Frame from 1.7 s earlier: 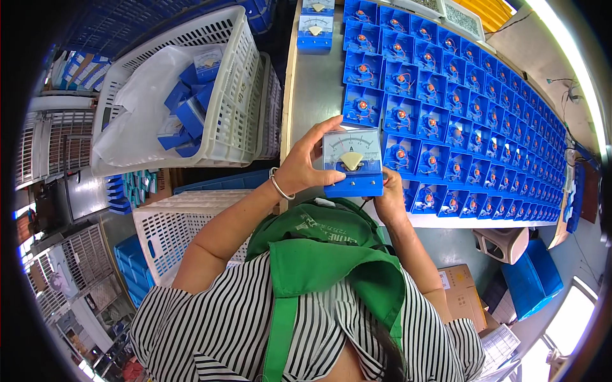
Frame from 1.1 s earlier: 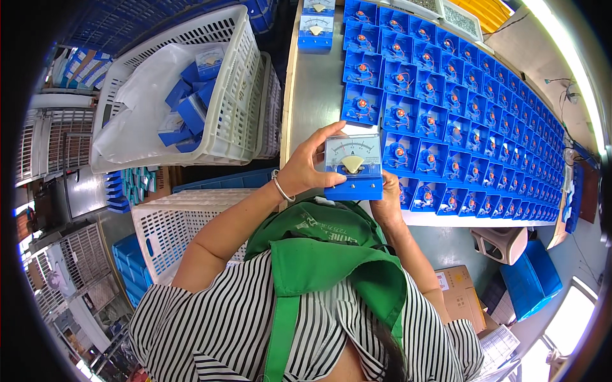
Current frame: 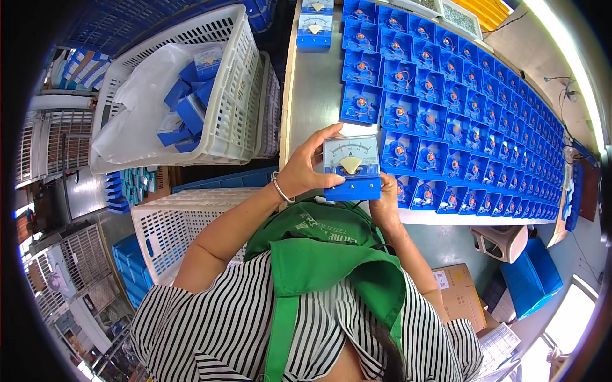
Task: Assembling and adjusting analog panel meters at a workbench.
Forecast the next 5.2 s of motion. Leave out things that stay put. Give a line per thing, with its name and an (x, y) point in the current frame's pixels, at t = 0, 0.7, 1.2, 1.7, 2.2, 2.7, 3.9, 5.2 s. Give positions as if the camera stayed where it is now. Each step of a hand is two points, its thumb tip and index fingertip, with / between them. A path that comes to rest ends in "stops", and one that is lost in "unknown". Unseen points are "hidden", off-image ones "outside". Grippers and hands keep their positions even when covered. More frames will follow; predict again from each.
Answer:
blue analog panel meter: (352, 168) (358, 141) (366, 142) stops
blue analog panel meter: (314, 32) (314, 32) (318, 30) (323, 61) (352, 158) (367, 204) (358, 193) (353, 193)
red-handled screwdriver: hidden (344, 159) (375, 173) (371, 175) (364, 196) (357, 217) hidden (397, 195)
left hand: (340, 184)/(339, 126) (324, 151)/(325, 125) (309, 43)/(312, 20) (312, 80)/(322, 49) (347, 171)/(350, 107) (357, 200)/(366, 129) (350, 195)/(358, 130) (346, 198)/(356, 144)
right hand: (360, 180)/(355, 176) (345, 156)/(351, 159) (366, 171)/(369, 157) (359, 173)/(361, 159) (357, 172)/(353, 173) (370, 187)/(365, 177) (360, 188)/(357, 175) (395, 192)/(407, 179)

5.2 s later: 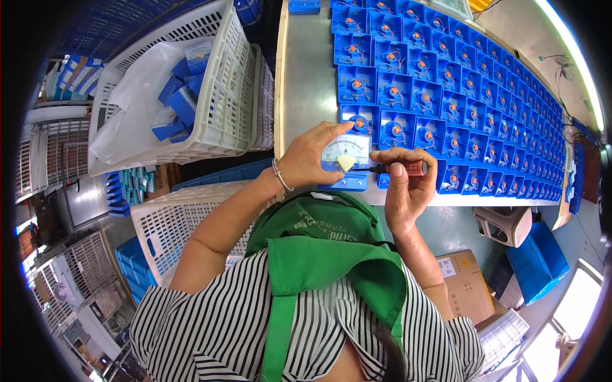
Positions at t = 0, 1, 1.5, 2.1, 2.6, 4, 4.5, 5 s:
red-handled screwdriver: (394, 169) (366, 185) (365, 183) (375, 177) (379, 175) hidden hidden hidden
right hand: (392, 165)/(404, 152) (348, 186)/(366, 171) (351, 186)/(364, 171) (363, 177)/(374, 166) (374, 171)/(380, 162) (351, 181)/(349, 179) stops

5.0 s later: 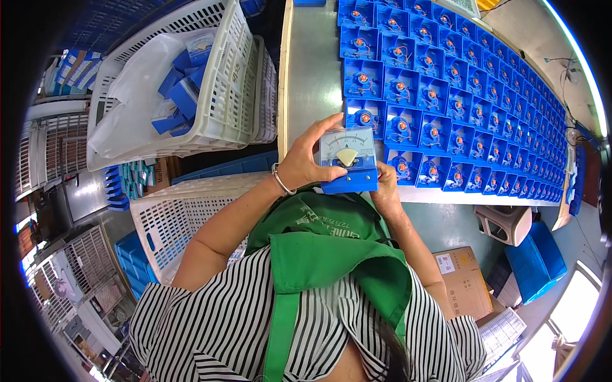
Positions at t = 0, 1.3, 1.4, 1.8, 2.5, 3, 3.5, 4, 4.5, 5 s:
blue analog panel meter: (348, 160) (369, 158) (369, 158) (369, 158) (369, 158) (369, 158) (369, 158) (369, 158) (369, 158) hidden
blue analog panel meter: (309, 2) outside outside (313, 39) (359, 135) (360, 140) (363, 140) (341, 136) (344, 142) (343, 141)
red-handled screwdriver: hidden (384, 157) (384, 154) (383, 151) (364, 182) (378, 166) (394, 148) (410, 129) (390, 145) (384, 154)
left hand: (342, 177)/(339, 117) (306, 10)/outside (299, 6)/outside (301, 49)/(304, 22) (346, 154)/(346, 85) (349, 160)/(349, 92) (351, 158)/(350, 93) (333, 153)/(334, 97) (339, 163)/(343, 105) (337, 162)/(343, 108)
right hand: (357, 172)/(353, 171) (373, 154)/(374, 143) (374, 152)/(375, 142) (368, 147)/(366, 137) (361, 152)/(359, 148) (363, 157)/(361, 153) (360, 169)/(360, 164) (399, 137)/(402, 122) (388, 147)/(404, 128) (376, 151)/(405, 137)

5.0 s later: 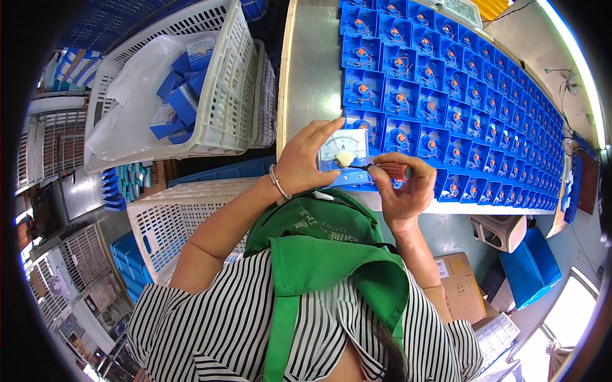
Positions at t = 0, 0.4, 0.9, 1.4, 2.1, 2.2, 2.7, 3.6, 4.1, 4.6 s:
blue analog panel meter: (343, 158) (340, 160) (344, 164) (341, 162) (340, 167) (339, 168) (355, 169) (350, 171) (345, 168) (322, 166)
red-handled screwdriver: (382, 170) (371, 189) (377, 176) (384, 175) (378, 171) (383, 173) hidden hidden (382, 187) (317, 186)
left hand: (336, 174)/(343, 121) (333, 176)/(337, 120) (336, 180)/(342, 124) (334, 179)/(338, 123) (333, 182)/(337, 128) (331, 182)/(335, 128) (344, 187)/(343, 119) (341, 188)/(343, 124) (337, 185)/(336, 124) (306, 182)/(302, 152)
right hand: (375, 166)/(404, 154) (356, 199)/(358, 178) (359, 178)/(386, 164) (372, 177)/(382, 166) (373, 170)/(382, 160) (391, 170)/(395, 163) (359, 183)/(356, 180) (356, 184)/(354, 183) (369, 175)/(364, 172) (313, 185)/(320, 181)

